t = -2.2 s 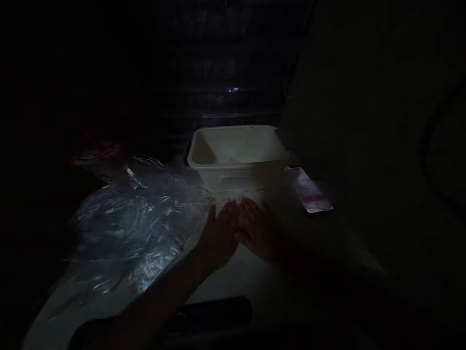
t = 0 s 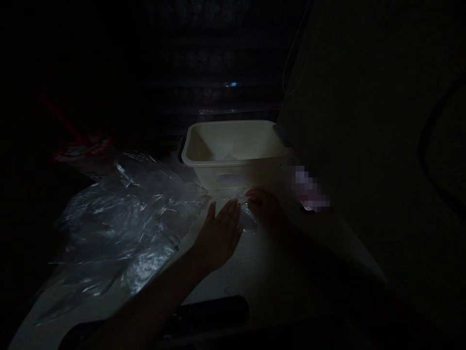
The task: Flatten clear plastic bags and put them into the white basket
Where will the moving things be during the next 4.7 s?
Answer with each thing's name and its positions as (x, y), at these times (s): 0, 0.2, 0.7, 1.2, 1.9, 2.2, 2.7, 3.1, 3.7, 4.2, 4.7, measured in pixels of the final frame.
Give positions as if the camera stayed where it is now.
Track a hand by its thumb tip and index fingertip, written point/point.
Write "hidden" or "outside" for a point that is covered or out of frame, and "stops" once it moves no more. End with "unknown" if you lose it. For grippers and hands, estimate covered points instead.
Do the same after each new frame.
clear plastic bag: (245, 215) (244, 215) (244, 215) (244, 215) (245, 215) (245, 215) (245, 215) (242, 213) (238, 215) stops

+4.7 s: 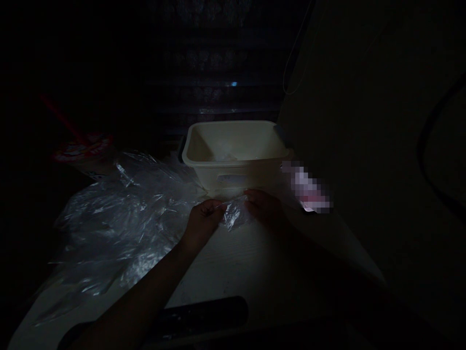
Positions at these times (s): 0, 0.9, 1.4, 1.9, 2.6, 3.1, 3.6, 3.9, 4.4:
right hand: (246, 203)/(242, 194) (246, 202)/(241, 195) (246, 203)/(242, 196) (245, 204)/(240, 198) (244, 204)/(244, 209) (246, 202)/(246, 208) (247, 203)/(246, 207) (246, 205)/(249, 212) (247, 203)/(253, 217)

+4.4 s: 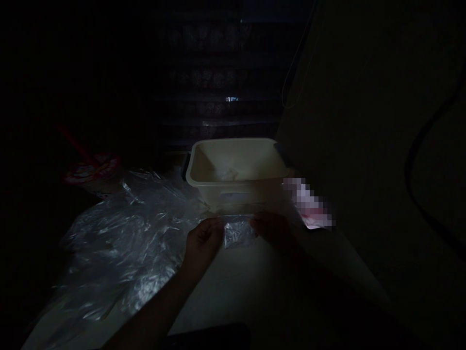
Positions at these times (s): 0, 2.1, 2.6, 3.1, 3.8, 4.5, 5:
clear plastic bag: (237, 231) (222, 178) (221, 178) (220, 177) hidden hidden hidden
clear plastic bag: hidden hidden hidden hidden hidden (174, 214) (189, 218)
left hand: (223, 223)/(225, 225) (193, 183)/(201, 185) (193, 183)/(202, 186) (194, 182)/(202, 185) (194, 182)/(201, 185) (149, 200)/(159, 185) (183, 231)/(187, 210)
right hand: (250, 221)/(256, 236) (221, 175)/(222, 175) unknown

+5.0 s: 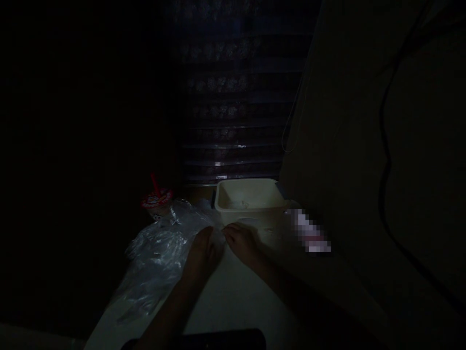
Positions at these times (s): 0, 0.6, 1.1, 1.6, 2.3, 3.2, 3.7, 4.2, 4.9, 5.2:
clear plastic bag: (216, 236) (251, 241) (249, 258) (247, 254) (251, 257) (250, 259) (257, 254) (251, 253) (253, 246) (252, 244)
left hand: (211, 245)/(215, 229) (243, 237)/(243, 243) (245, 242)/(245, 234) (245, 248)/(245, 229) (244, 242)/(244, 243) (239, 243)/(241, 231) (250, 253)/(248, 234) (245, 245)/(242, 236) (243, 243)/(238, 231) (243, 242)/(238, 230)
right hand: (226, 234)/(221, 238) (259, 230)/(262, 240) (257, 225)/(250, 243) (253, 248)/(248, 244) (259, 241)/(254, 235) (257, 249)/(250, 244) (258, 241)/(259, 245) unknown

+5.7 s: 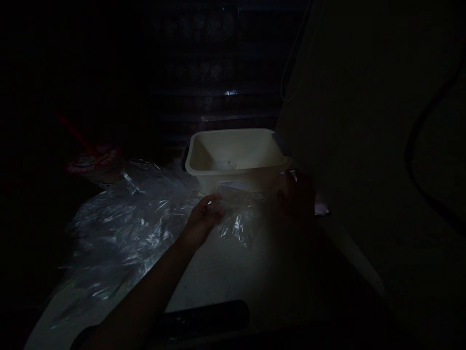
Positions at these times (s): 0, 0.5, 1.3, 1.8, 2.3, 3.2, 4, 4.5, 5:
clear plastic bag: (239, 215) (239, 215) (237, 209) (239, 204) (237, 210) (238, 221) (245, 222) (238, 235) (237, 236)
left hand: (225, 212)/(219, 198) (223, 212)/(219, 199) (214, 222)/(212, 191) (226, 219)/(223, 194) (221, 216)/(225, 216) (216, 214)/(220, 208) (229, 221)/(227, 207) (216, 205)/(222, 218) (221, 210)/(220, 217)
right hand: (280, 189)/(283, 171) (271, 194)/(275, 178) (254, 207)/(252, 199) (262, 197)/(259, 193) (264, 192)/(258, 191) (263, 198)/(262, 194) unknown

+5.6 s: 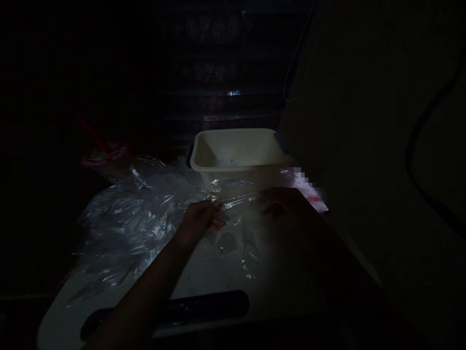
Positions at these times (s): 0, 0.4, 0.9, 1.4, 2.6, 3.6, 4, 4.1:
clear plastic bag: (237, 223) (254, 183) (241, 234) (239, 240) (236, 236) (235, 240) stops
left hand: (222, 204)/(224, 210) (216, 216)/(228, 206) (222, 241)/(227, 236) (218, 244)/(225, 241) (262, 290)/(259, 255) (266, 309)/(260, 269) (266, 314)/(265, 273) (267, 314)/(265, 273)
right hand: (266, 192)/(261, 195) (324, 212)/(300, 199) (279, 246)/(268, 240) (266, 251)/(262, 233) (266, 226)/(256, 209) (262, 259)/(258, 251) (262, 256)/(259, 254) (261, 258)/(258, 256)

